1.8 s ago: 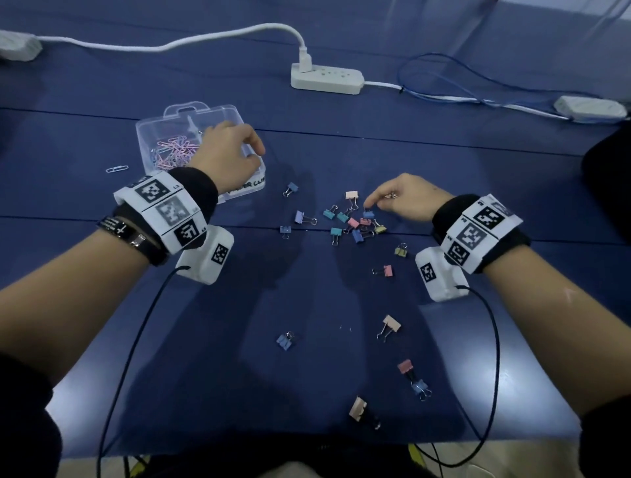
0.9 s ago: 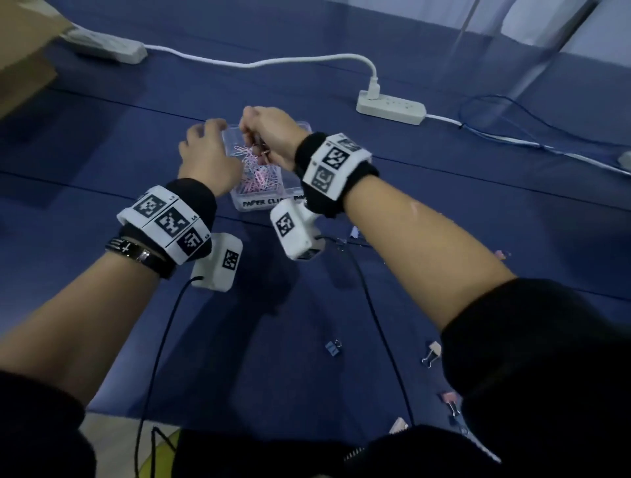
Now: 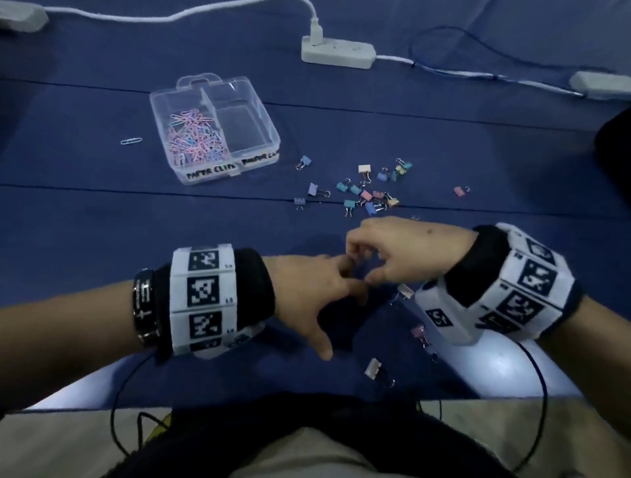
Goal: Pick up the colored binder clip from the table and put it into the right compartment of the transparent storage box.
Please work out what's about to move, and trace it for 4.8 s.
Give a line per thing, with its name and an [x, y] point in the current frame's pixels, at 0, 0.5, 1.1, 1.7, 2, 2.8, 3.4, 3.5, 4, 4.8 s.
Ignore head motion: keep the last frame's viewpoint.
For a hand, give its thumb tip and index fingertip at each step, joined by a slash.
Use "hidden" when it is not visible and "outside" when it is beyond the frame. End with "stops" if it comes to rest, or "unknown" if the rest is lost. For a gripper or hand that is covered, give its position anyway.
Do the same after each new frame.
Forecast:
blue binder clip: hidden hidden [313, 332] [336, 210] [336, 210] hidden hidden hidden hidden hidden
peach binder clip: [404, 292] [402, 296] [348, 250] [348, 250] [348, 250] [348, 250] [348, 250] [348, 250] [348, 250] hidden
pink binder clip: [419, 333] [417, 326] [398, 246] [398, 246] [398, 246] [398, 246] [398, 246] [398, 246] hidden hidden
blue binder clip: [431, 352] [422, 344] [412, 334] [347, 292] stops
peach binder clip: [374, 369] [347, 320] [320, 271] [323, 208] [323, 208] hidden hidden hidden hidden hidden
left hand: [333, 355]/[369, 296] [369, 367]/[388, 387] [313, 349]/[337, 326] [320, 219]/[330, 186] [309, 220]/[316, 153] [345, 245]/[376, 214] [315, 252]/[334, 209] [299, 257]/[323, 203] [326, 236]/[348, 166] [331, 223]/[348, 216]
right hand: [366, 279]/[351, 264] [415, 336]/[404, 294] [405, 354]/[395, 317] [407, 241]/[403, 182] [425, 244]/[431, 177] [380, 227]/[353, 167] [388, 260]/[368, 197] [401, 282]/[372, 206] [383, 225]/[378, 150] [339, 274]/[340, 221]

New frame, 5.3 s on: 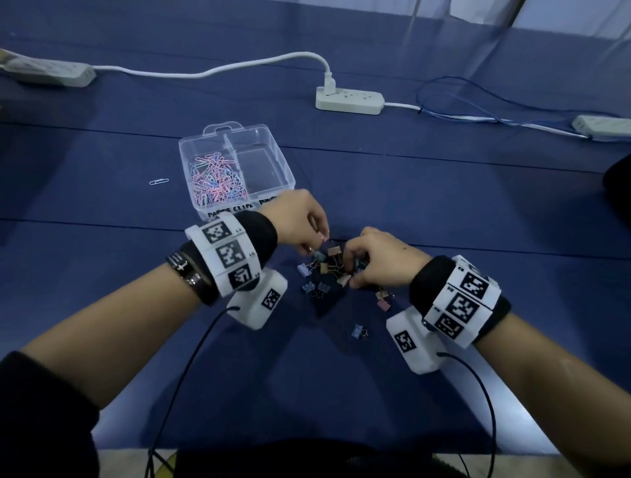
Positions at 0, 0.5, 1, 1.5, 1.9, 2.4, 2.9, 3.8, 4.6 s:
left hand: [313, 241]/[326, 241] [278, 170]/[278, 166] [322, 306]/[356, 248] [319, 281]/[344, 283] [312, 286]/[334, 282] [310, 289]/[324, 277] [302, 275]/[308, 271] [281, 180]/[287, 182] [323, 326]/[340, 326]
right hand: [350, 282]/[344, 269] [358, 269]/[348, 262] [368, 263]/[360, 254] [295, 173]/[283, 165] [273, 185]/[263, 172] [350, 250]/[333, 207] [347, 334]/[336, 280] [353, 294]/[348, 290] [357, 241]/[353, 237]

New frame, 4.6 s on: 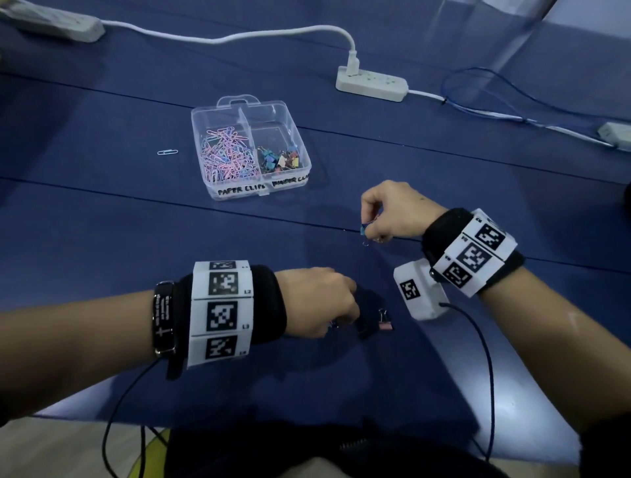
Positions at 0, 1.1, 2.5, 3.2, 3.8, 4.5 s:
left hand: [330, 316]/[346, 318] [298, 252]/[311, 250] [304, 148]/[315, 143] [185, 154]/[189, 153] [191, 160]/[189, 162] [207, 175]/[203, 167]
right hand: [371, 233]/[368, 229] [280, 154]/[279, 145] [350, 186]/[338, 185] [339, 224]/[336, 209] [331, 260]/[328, 234] [330, 257]/[330, 235]

